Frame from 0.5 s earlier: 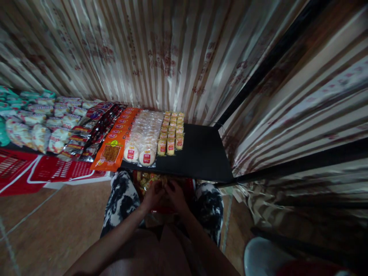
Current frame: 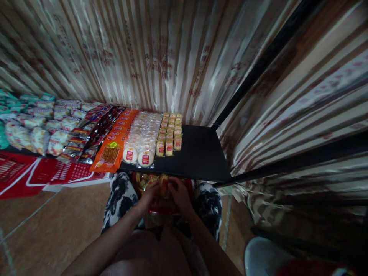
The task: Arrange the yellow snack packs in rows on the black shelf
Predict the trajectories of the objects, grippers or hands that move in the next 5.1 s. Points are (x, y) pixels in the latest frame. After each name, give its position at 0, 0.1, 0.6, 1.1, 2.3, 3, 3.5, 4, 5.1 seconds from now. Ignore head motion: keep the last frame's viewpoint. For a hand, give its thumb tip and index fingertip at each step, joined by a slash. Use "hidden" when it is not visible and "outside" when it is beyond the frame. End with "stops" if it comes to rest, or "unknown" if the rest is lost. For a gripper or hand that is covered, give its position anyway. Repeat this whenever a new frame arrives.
yellow snack pack with red label: (164, 186) (165, 186) (169, 182) (183, 152) (179, 146) stops
left hand: (163, 185)/(165, 183) (163, 184)/(165, 182) (171, 177)/(172, 180) (181, 162)/(180, 155) (178, 162)/(182, 158) (149, 187)/(151, 185) (148, 187)/(148, 183) (150, 186)/(148, 183) (161, 179)/(161, 174)
right hand: (170, 184)/(168, 179) (172, 184)/(170, 177) (174, 189)/(169, 177) (184, 156)/(185, 151) (183, 151)/(185, 146) (157, 188)/(154, 185) (155, 189)/(150, 185) (155, 187)/(151, 185) (167, 184)/(164, 179)

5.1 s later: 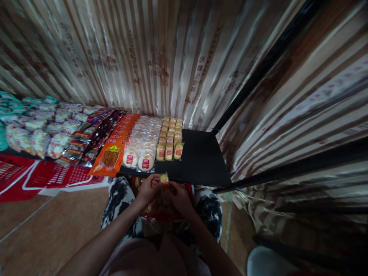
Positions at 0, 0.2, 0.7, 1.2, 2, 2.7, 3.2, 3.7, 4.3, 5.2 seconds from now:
yellow snack pack with red label: (164, 181) (171, 175) (179, 157) stops
left hand: (161, 183)/(161, 178) (164, 178)/(165, 174) (175, 171)/(181, 166) (173, 169)/(179, 161) (169, 180)/(175, 174) (158, 197)/(165, 198) (148, 197)/(153, 196) (144, 183)/(145, 179) (146, 183)/(147, 180) (157, 187)/(158, 184)
right hand: (167, 189)/(164, 184) (172, 181)/(171, 177) (180, 161)/(181, 158) (182, 157)/(184, 150) (182, 158)/(184, 151) (183, 159)/(184, 153) (181, 158)/(181, 154) (181, 158)/(182, 154) (183, 158)/(183, 153) (177, 190)/(175, 184)

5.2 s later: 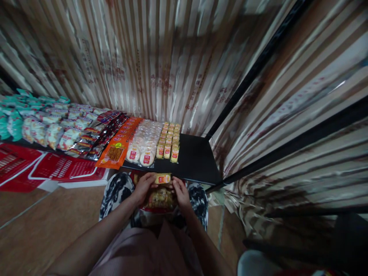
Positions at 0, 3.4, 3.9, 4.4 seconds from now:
yellow snack pack with red label: (163, 179) hidden (183, 131) (183, 131)

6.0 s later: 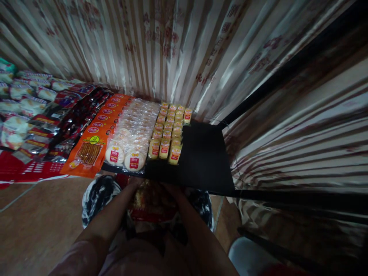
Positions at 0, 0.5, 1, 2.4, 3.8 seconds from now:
yellow snack pack with red label: hidden hidden hidden (158, 197) (179, 196)
right hand: (159, 180)/(159, 173) (164, 187)/(161, 181) (163, 195)/(160, 186) (161, 205)/(160, 197) (189, 200)/(189, 187)

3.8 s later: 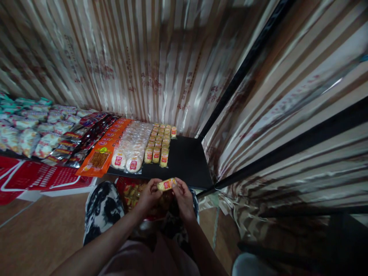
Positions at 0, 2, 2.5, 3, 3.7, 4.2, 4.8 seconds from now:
yellow snack pack with red label: (167, 185) (175, 136) stops
left hand: (164, 192)/(162, 183) (183, 139)/(185, 134) (183, 142)/(186, 137) (182, 161)/(184, 154) (141, 214)/(144, 205) (141, 214)/(141, 208) (136, 206)/(139, 206)
right hand: (173, 184)/(174, 179) (179, 142)/(177, 140) unknown

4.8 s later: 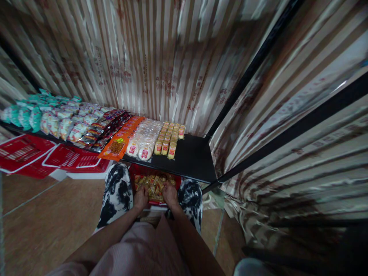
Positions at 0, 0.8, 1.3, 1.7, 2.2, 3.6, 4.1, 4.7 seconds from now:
yellow snack pack with red label: hidden (152, 179) (154, 174) (161, 173) (172, 166) (183, 133) (184, 132) (181, 134)
left hand: (146, 190)/(148, 191) (148, 178)/(145, 183) (152, 173)/(149, 176) (157, 169)/(156, 171) (169, 161)/(167, 164) unknown
right hand: (166, 188)/(163, 185) (164, 184)/(161, 177) (159, 185)/(159, 176) (167, 179)/(165, 175) (175, 173)/(173, 170) (184, 142)/(182, 139) unknown

